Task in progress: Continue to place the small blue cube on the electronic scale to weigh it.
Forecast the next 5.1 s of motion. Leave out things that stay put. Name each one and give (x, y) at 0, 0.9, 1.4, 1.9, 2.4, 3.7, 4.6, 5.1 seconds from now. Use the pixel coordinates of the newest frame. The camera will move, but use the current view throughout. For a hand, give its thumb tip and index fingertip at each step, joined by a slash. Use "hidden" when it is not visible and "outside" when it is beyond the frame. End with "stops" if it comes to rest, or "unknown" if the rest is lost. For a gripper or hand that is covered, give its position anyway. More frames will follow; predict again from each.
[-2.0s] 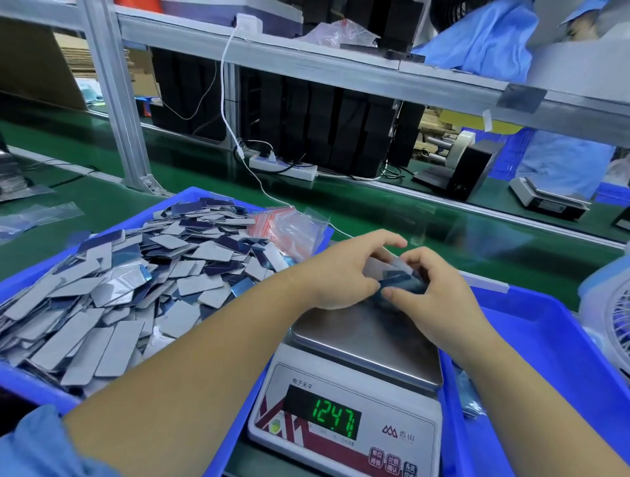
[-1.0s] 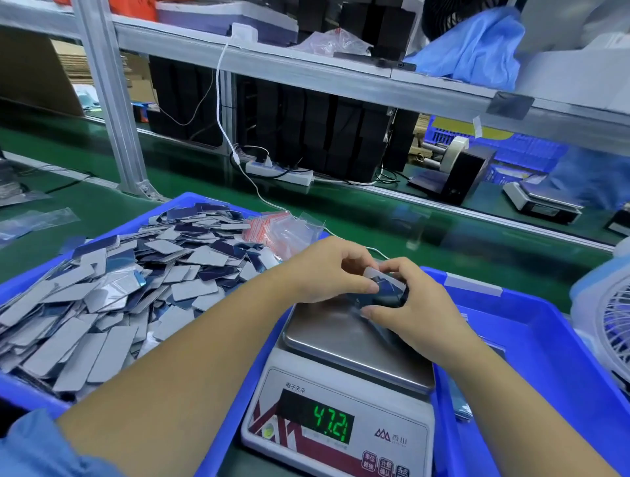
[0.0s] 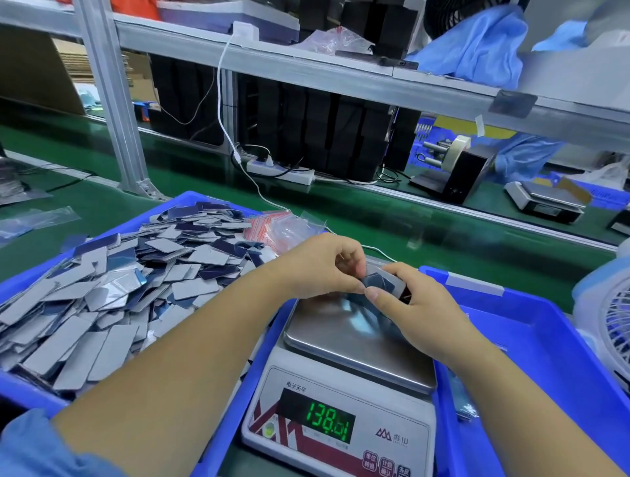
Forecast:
stack of small blue and grey plates: (383, 284) (383, 294) (378, 288) (378, 292) (378, 286) (384, 304) (383, 297) (383, 298)
left hand: (359, 287)/(361, 279) (378, 296)/(387, 285) (365, 281)/(369, 278) (363, 288)/(368, 285) (363, 292)/(360, 266) (373, 308)/(356, 295) (374, 304)/(352, 296) (374, 308)/(370, 292)
right hand: (365, 289)/(371, 285) (357, 303)/(369, 283) (355, 311)/(368, 280) (356, 314)/(368, 280) (360, 300)/(366, 280) (412, 249)/(417, 259) (402, 286)/(395, 270) (392, 282)/(376, 283)

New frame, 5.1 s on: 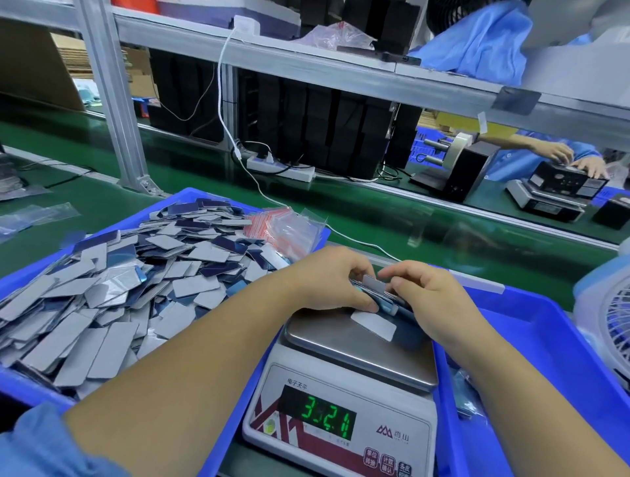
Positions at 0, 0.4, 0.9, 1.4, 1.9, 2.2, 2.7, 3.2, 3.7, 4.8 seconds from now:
stack of small blue and grey plates: (384, 296) (383, 294) (387, 295) (380, 289) (378, 288) (378, 284) (377, 288) stops
left hand: (376, 305)/(371, 290) (378, 298)/(352, 291) (374, 295)/(356, 288) (366, 295)/(346, 286) (367, 284)/(354, 286) (368, 285)/(352, 286) (362, 289)/(348, 288) (371, 292)/(352, 289) (371, 294)/(366, 291) (357, 295)/(378, 288)
right hand: (393, 280)/(377, 280) (408, 263)/(403, 293) (415, 308)/(411, 296) (395, 296)/(399, 293) (387, 289)/(412, 287) (373, 334)/(386, 325) (397, 297)/(403, 301) (388, 282)/(386, 264) (415, 254)/(409, 255) (375, 302)/(378, 280)

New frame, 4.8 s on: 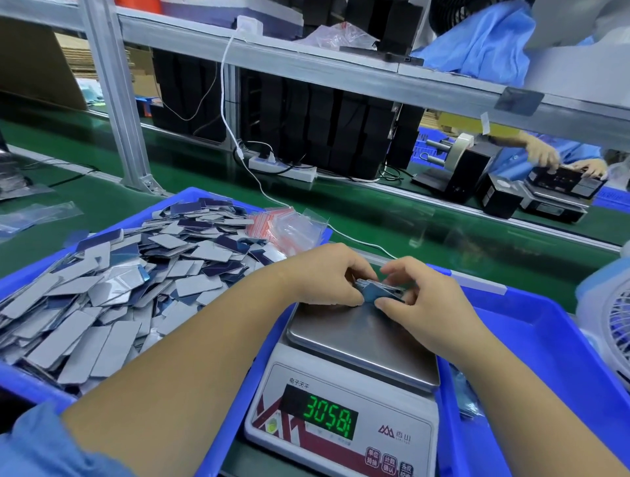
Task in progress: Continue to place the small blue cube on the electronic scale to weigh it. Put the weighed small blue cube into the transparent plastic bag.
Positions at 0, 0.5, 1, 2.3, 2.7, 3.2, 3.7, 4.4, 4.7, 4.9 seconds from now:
stack of small blue and grey plates: (379, 291) (385, 293) (396, 303) (376, 298) (376, 298) (396, 262) (419, 246) (402, 256) (407, 251) (413, 251)
small transparent zip bag: hidden hidden hidden (310, 231) (307, 234) (357, 249) (385, 246) (366, 249) (361, 241) (365, 241)
left hand: (359, 295)/(380, 288) (378, 283)/(406, 255) (392, 290)/(418, 265) (306, 236)/(294, 238) (299, 203)/(286, 220) (353, 225)/(356, 211) (394, 262)/(389, 250) (390, 268)/(378, 277) (395, 264)/(362, 266) (382, 267)/(384, 267)
right hand: (377, 302)/(380, 280) (365, 301)/(372, 287) (377, 304)/(373, 299) (371, 304)/(370, 301) (371, 304)/(370, 302) (394, 270)/(380, 255) (420, 254)/(404, 244) (397, 261)/(390, 247) (408, 258)/(396, 246) (408, 256)/(403, 243)

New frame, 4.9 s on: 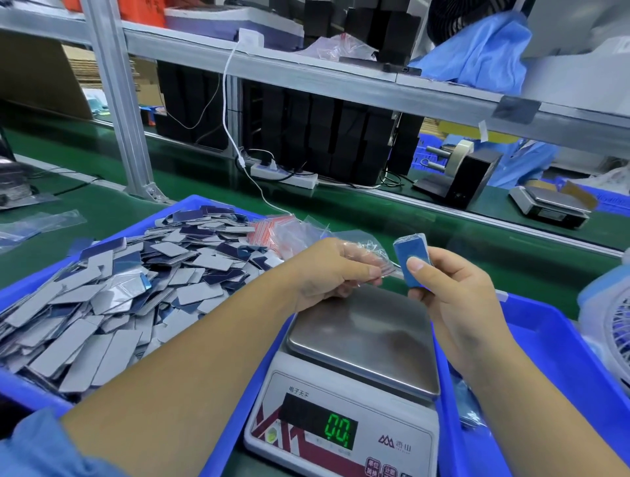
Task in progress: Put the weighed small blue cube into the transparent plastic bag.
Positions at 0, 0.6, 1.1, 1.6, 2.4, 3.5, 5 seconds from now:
stack of small blue and grey plates: (412, 259) (386, 302) (400, 265) (402, 265) (399, 269) (382, 245) (385, 291)
small transparent zip bag: (364, 248) (357, 245) (362, 243) (369, 246) (369, 240) (378, 240) (385, 283)
left hand: (382, 274)/(383, 274) (368, 246)/(379, 258) (380, 239)/(379, 263) (390, 245)/(393, 263) (392, 271)/(389, 274) (406, 272)/(407, 272) (382, 261)/(381, 262)
right hand: (407, 263)/(402, 250) (378, 308)/(377, 305) (396, 272)/(390, 259) (391, 272)/(397, 252) (385, 275)/(410, 252) (398, 271)/(403, 265) (405, 272)/(425, 255)

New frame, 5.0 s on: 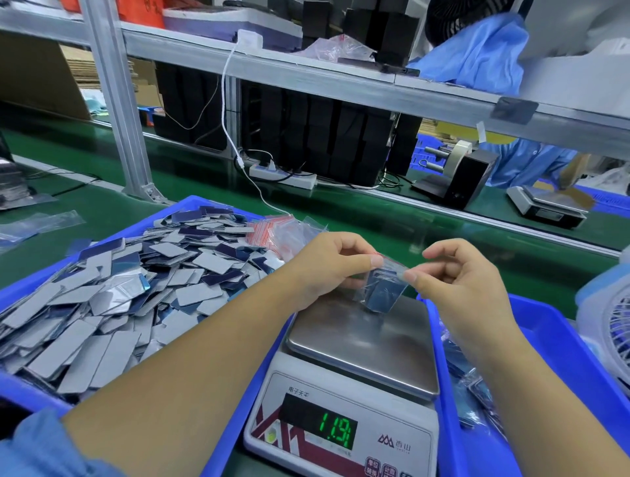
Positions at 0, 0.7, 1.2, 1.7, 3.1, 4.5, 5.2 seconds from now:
stack of small blue and grey plates: (384, 291) (386, 301) (385, 305) (387, 309) stops
small transparent zip bag: (384, 283) (386, 295) (385, 298) stops
left hand: (381, 261)/(380, 262) (386, 272)/(383, 269) (387, 277)/(386, 276) (383, 283)/(382, 283) (386, 281)/(385, 283) (373, 276)/(370, 276) (372, 273)/(373, 279)
right hand: (404, 272)/(424, 256) (404, 278)/(414, 269) (398, 280)/(407, 269) (396, 283)/(402, 272) (389, 285)/(399, 274) (401, 283)/(418, 270) (402, 281)/(411, 279)

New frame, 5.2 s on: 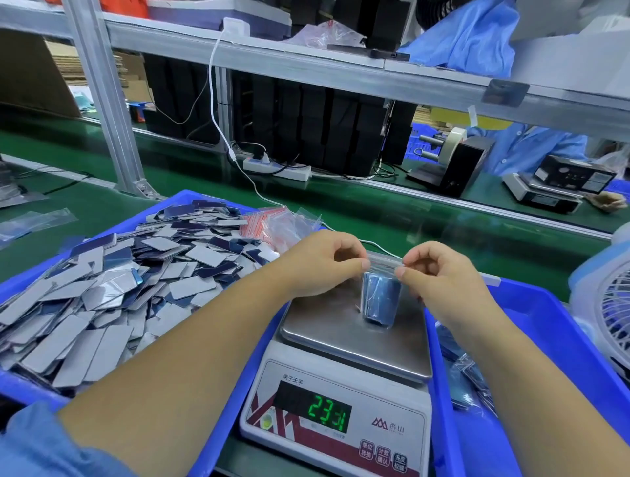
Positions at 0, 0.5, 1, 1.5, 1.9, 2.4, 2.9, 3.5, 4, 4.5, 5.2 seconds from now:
stack of small blue and grey plates: (380, 297) (377, 297) (377, 297) (377, 300) (376, 301) (379, 303) (379, 294) (386, 275) (380, 275) (376, 294) (365, 301)
small transparent zip bag: (380, 289) (377, 291) (377, 293) (377, 297) (376, 298) (379, 300) (378, 288) (388, 269) (381, 274) (376, 294) (369, 302)
left hand: (365, 261)/(365, 267) (357, 250)/(360, 259) (347, 270)/(357, 274) (359, 302)/(361, 300) (350, 301)/(356, 302) (357, 302)/(361, 305) (352, 275)/(357, 284) (369, 271)/(370, 279) (370, 288)/(378, 275) (369, 302)/(378, 295) (364, 258)/(365, 266)
right hand: (395, 268)/(403, 266) (390, 277)/(394, 280) (389, 279)/(394, 283) (367, 291)/(384, 289) (371, 289)/(385, 289) (376, 286)/(390, 292) (377, 283)/(385, 271) (381, 278)/(382, 257) (374, 288)/(384, 271) (371, 304)/(358, 288) (380, 283)/(383, 285)

